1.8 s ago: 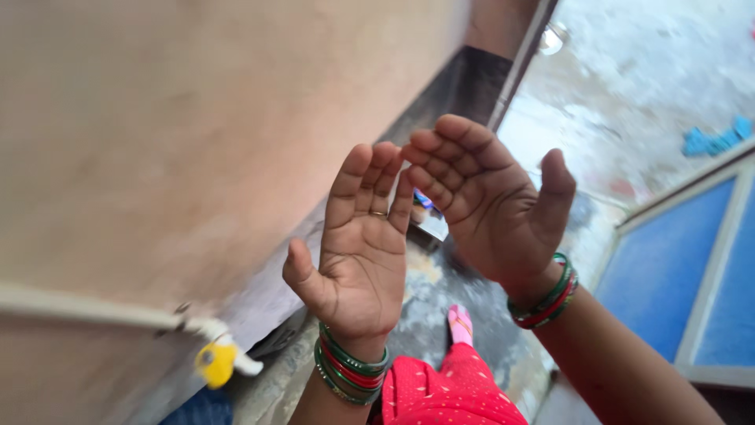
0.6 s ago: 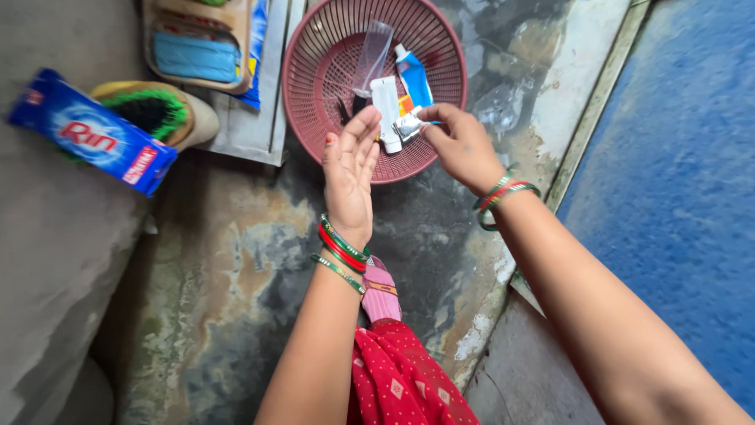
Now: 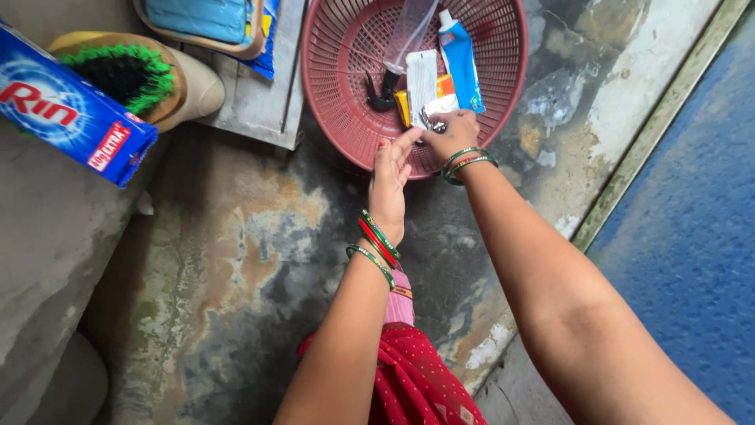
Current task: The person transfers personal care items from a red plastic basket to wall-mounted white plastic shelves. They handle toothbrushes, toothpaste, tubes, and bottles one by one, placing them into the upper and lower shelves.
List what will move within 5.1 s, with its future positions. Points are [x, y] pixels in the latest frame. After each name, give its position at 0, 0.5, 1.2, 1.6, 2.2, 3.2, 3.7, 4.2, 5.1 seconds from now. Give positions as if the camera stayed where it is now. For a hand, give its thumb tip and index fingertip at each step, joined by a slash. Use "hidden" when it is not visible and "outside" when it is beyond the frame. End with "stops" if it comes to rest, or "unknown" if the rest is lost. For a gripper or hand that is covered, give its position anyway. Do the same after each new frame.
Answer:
white XTAR toothpaste tube: [421, 85] [421, 85] [421, 85] [421, 85] [421, 85] [421, 85] [421, 85] [421, 85] [473, 131]
left hand: [380, 143]/[415, 129] [383, 162]/[405, 145] unknown

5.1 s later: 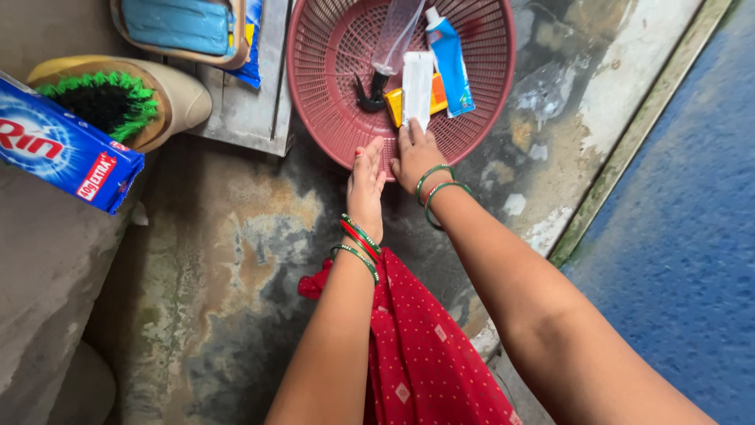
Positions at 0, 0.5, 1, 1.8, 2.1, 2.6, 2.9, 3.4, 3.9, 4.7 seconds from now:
white XTAR toothpaste tube: [416, 92] [405, 171] hidden hidden hidden hidden hidden hidden hidden hidden
left hand: [356, 151]/[377, 139] [374, 164]/[381, 151] outside unknown
right hand: [393, 163]/[404, 127] [396, 200]/[411, 167] outside unknown

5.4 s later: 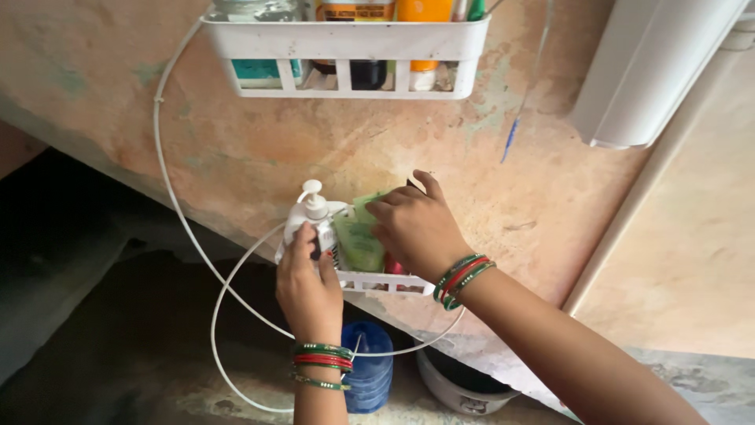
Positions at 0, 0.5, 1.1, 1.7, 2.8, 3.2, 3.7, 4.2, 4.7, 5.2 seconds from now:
white XTAR toothpaste tube: [327, 242] [393, 238] hidden hidden hidden hidden hidden hidden hidden hidden
light green tube: [359, 240] [388, 225] [388, 225] hidden hidden hidden hidden hidden hidden hidden
left hand: [326, 254]/[307, 223] [481, 241]/[467, 206] outside outside outside outside outside outside outside outside
right hand: [379, 230]/[375, 211] [509, 224]/[494, 196] outside outside outside outside outside outside outside outside

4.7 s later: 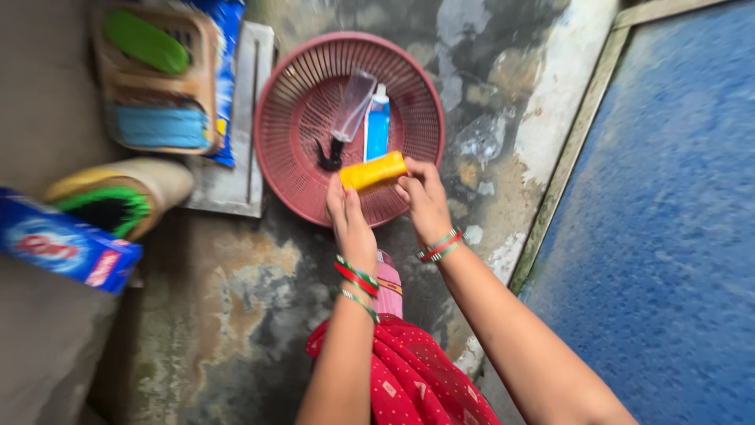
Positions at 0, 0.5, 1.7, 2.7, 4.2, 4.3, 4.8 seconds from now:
left hand: [348, 193]/[337, 176] outside unknown
right hand: [406, 180]/[405, 166] outside unknown

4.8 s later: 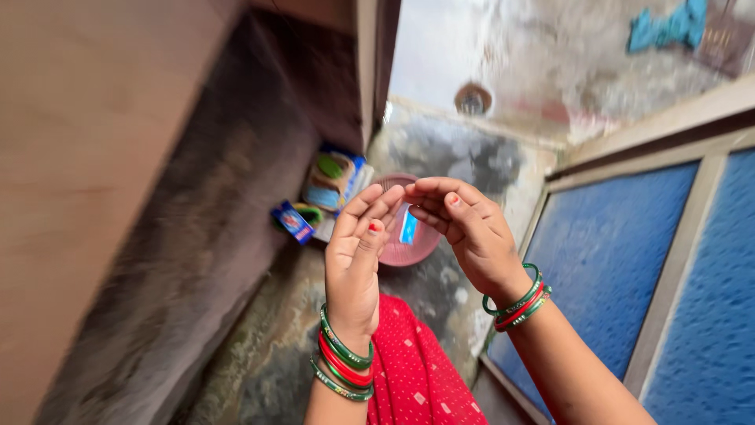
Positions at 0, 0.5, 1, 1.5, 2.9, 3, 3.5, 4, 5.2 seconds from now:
clear spray bottle with black trigger: outside outside [412, 225] [415, 226] outside outside outside outside hidden
left hand: [376, 222]/[378, 187] [412, 237]/[412, 229] [408, 243]/[402, 238] [407, 248]/[389, 241] outside outside unknown
right hand: [454, 193]/[421, 184] [429, 227]/[422, 225] [409, 232]/[404, 223] [413, 228]/[409, 218] outside outside unknown

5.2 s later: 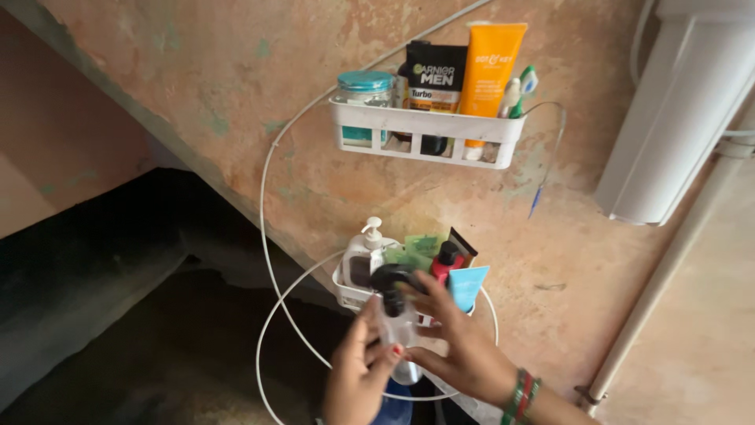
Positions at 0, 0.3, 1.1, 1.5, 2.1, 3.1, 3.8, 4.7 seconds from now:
clear spray bottle with black trigger: [398, 325] [336, 292] [341, 267] [345, 271] [343, 261] [343, 261] hidden hidden
left hand: [399, 347]/[373, 298] [349, 306]/[331, 283] [352, 275]/[333, 249] [359, 283]/[338, 259] [350, 260]/[329, 227] [580, 317]/[552, 267] outside outside
right hand: [405, 354]/[418, 270] [375, 302]/[368, 231] [370, 240]/[363, 230] [369, 245]/[359, 228] [394, 231]/[382, 214] [585, 299]/[565, 267] outside unknown

